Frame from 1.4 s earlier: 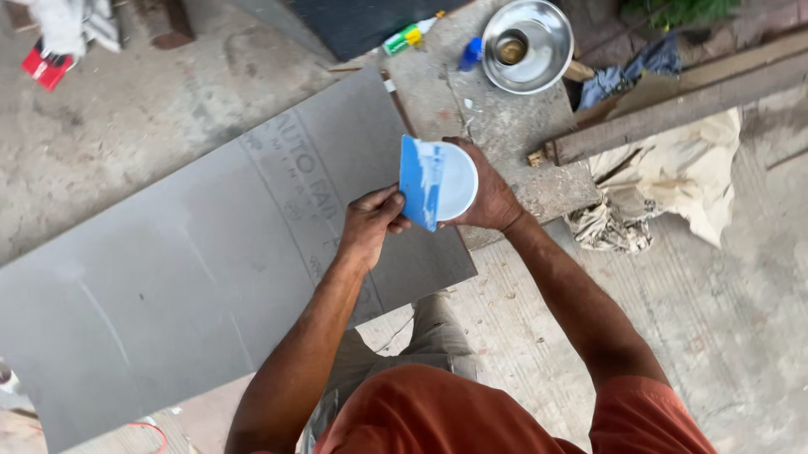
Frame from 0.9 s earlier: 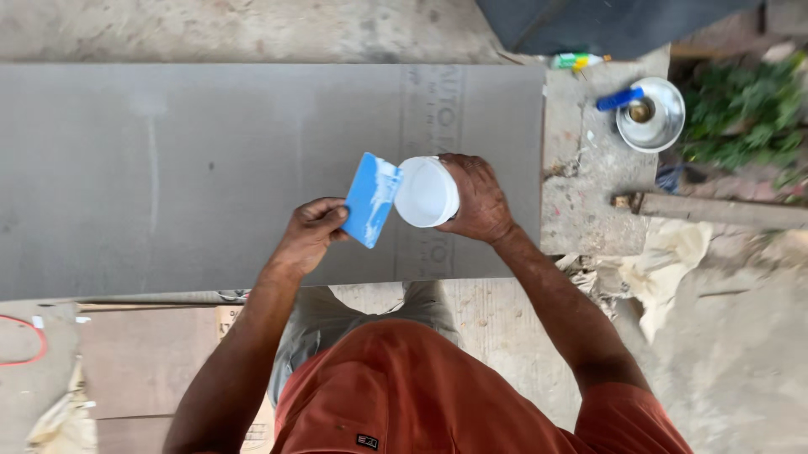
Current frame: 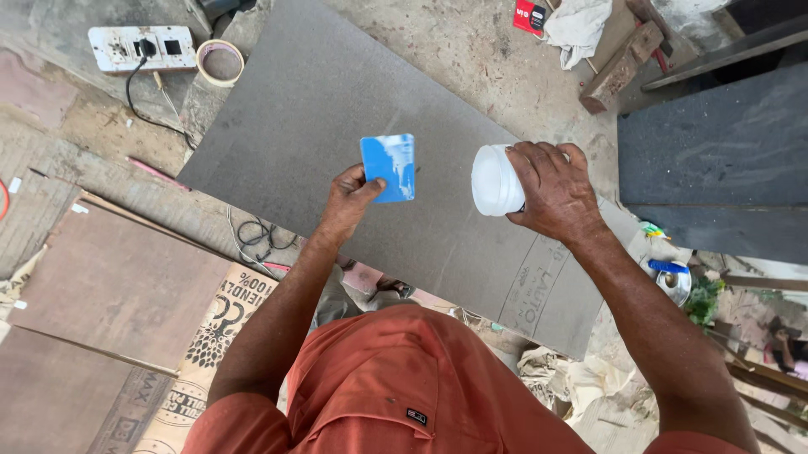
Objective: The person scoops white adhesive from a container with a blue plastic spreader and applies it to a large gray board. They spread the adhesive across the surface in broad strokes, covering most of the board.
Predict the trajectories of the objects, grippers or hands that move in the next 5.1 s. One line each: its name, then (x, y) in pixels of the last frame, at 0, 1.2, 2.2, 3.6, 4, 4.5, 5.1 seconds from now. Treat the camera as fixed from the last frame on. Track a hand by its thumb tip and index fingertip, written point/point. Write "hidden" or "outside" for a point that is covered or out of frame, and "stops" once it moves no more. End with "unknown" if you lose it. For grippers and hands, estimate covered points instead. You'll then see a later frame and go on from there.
blue plastic spreader: (389, 168) (365, 138) (359, 173) (409, 243) (415, 245) (325, 208) (373, 184)
white adhesive container: (500, 180) (490, 151) (493, 187) (635, 311) (617, 313) hidden hidden
left hand: (385, 183)/(387, 178) (351, 138)/(353, 132) (346, 179)/(352, 167) (407, 249)/(405, 241) (412, 253)/(409, 248) (321, 210)/(321, 207) (367, 196)/(370, 193)
right hand: (514, 219)/(511, 152) (463, 179)/(529, 135) (461, 212)/(530, 181) (622, 297)/(652, 323) (609, 310)/(627, 326) (488, 246)/(510, 233) (464, 174)/(486, 173)

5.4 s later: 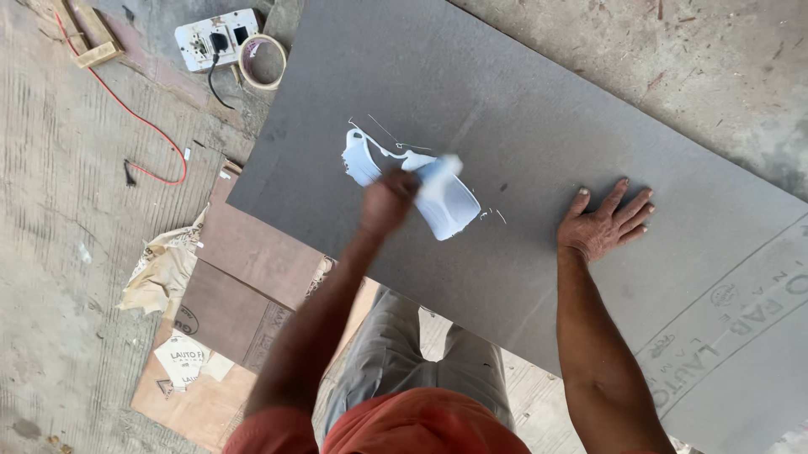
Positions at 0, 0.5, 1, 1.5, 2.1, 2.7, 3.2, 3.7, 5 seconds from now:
blue plastic spreader: (437, 173) (470, 116) (351, 32) (609, 121) (475, 93) (381, 68) outside (276, 136) (396, 79)
left hand: (417, 183)/(415, 185) (461, 136)/(460, 116) (343, 46)/(344, 35) (603, 146)/(599, 135) (464, 98)/(462, 88) (372, 66)/(364, 55) outside (270, 130)/(268, 124) (380, 73)/(381, 66)
right hand: (585, 181)/(627, 175) (586, 190)/(627, 184) (584, 186)/(628, 182) (567, 196)/(571, 200) (537, 196)/(583, 177) (553, 202)/(600, 183) (551, 202)/(600, 187) stops

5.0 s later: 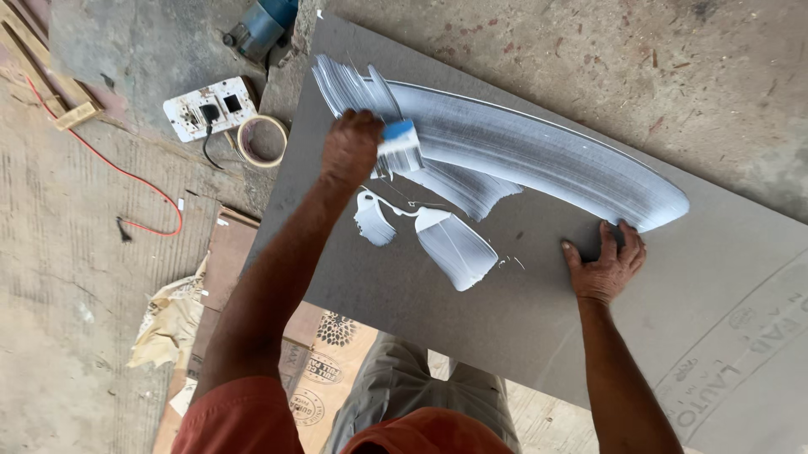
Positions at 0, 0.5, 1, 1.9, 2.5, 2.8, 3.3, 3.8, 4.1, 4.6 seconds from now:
blue plastic spreader: (396, 136) outside (345, 118) (290, 108) (244, 156) (244, 110) (244, 54) (250, 13) (234, 14) (368, 92)
roll of masking tape: (263, 140) (263, 140) (263, 140) (264, 138) (265, 137) (270, 102) (288, 60) (292, 9) outside hidden
left hand: (380, 132)/(380, 126) outside (331, 122)/(321, 116) (276, 114)/(267, 108) (233, 148)/(244, 143) (234, 98)/(241, 97) (229, 37)/(252, 42) outside (220, 11)/(230, 4) (343, 88)/(349, 90)

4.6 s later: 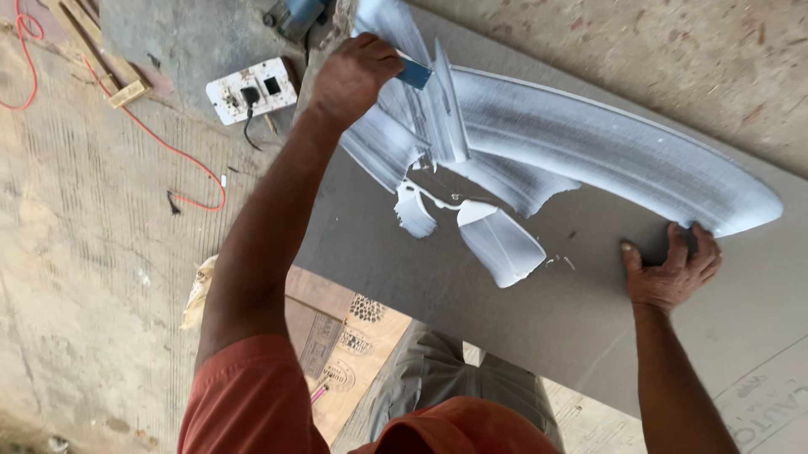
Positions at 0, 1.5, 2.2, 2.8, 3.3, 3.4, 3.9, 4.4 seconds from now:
blue plastic spreader: (412, 72) (315, 237) (328, 285) (309, 248) (307, 220) (319, 233) (335, 259) (329, 300)
left hand: (385, 67)/(392, 70) (306, 246)/(315, 242) (320, 294)/(322, 286) (300, 249)/(300, 259) (291, 244)/(291, 236) (308, 250)/(310, 241) (341, 278)/(342, 270) (320, 298)/(322, 298)
right hand: (624, 243)/(671, 229) (643, 237)/(683, 218) (654, 227)/(691, 208) (646, 227)/(685, 209) (641, 228)/(680, 210) (645, 230)/(683, 212) (664, 227)/(700, 208) (645, 225)/(688, 208)

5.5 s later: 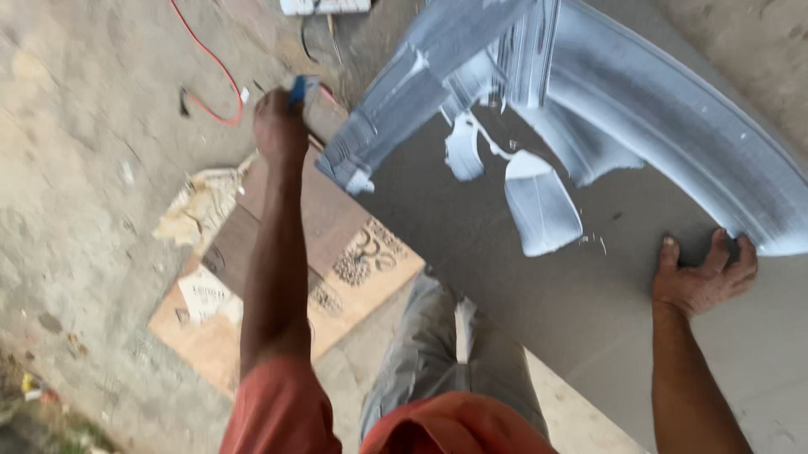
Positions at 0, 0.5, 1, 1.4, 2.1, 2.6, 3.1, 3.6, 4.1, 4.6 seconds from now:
blue plastic spreader: (302, 91) (298, 158) (311, 174) (269, 152) (434, 21) (500, 184) outside outside (683, 86) (805, 201)
left hand: (300, 99)/(293, 102) (299, 162)/(290, 163) (306, 173)/(295, 174) (268, 145)/(257, 151) (424, 28)/(422, 21) (480, 182)/(484, 177) outside outside (655, 110)/(668, 97) (767, 196)/(777, 191)
right hand: (669, 244)/(714, 239) (665, 245)/(711, 238) (659, 240)/(705, 235) (661, 243)/(706, 237) (651, 227)/(706, 224) (643, 232)/(695, 228) (636, 236)/(685, 235) (622, 234)/(669, 232) (614, 226)/(656, 222) (615, 230)/(639, 228)

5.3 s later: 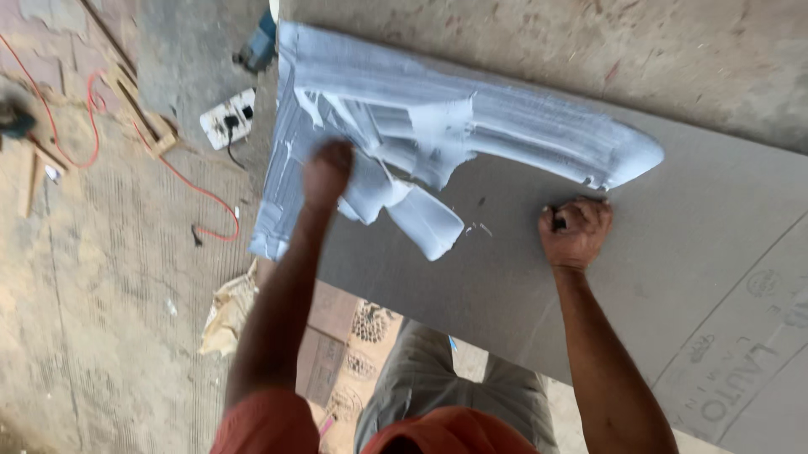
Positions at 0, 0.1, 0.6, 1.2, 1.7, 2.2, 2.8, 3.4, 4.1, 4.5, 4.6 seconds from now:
blue plastic spreader: (332, 107) (296, 104) (363, 81) (483, 83) (710, 177) (566, 114) (415, 47) (409, 70) (462, 100) (371, 52) (402, 61)
left hand: (348, 152)/(352, 147) (298, 121)/(299, 118) (357, 91)/(357, 92) (475, 103)/(474, 100) (680, 169)/(682, 159) (636, 202)/(649, 193) (416, 59)/(411, 59) (398, 82)/(402, 71) (428, 106)/(443, 92) (366, 64)/(370, 55) (393, 75)/(398, 67)
right hand: (549, 208)/(557, 218) (552, 209)/(559, 220) (546, 214)/(555, 224) (529, 212)/(540, 224) (531, 212)/(552, 208) (547, 209)/(554, 218) (551, 210)/(556, 224) stops

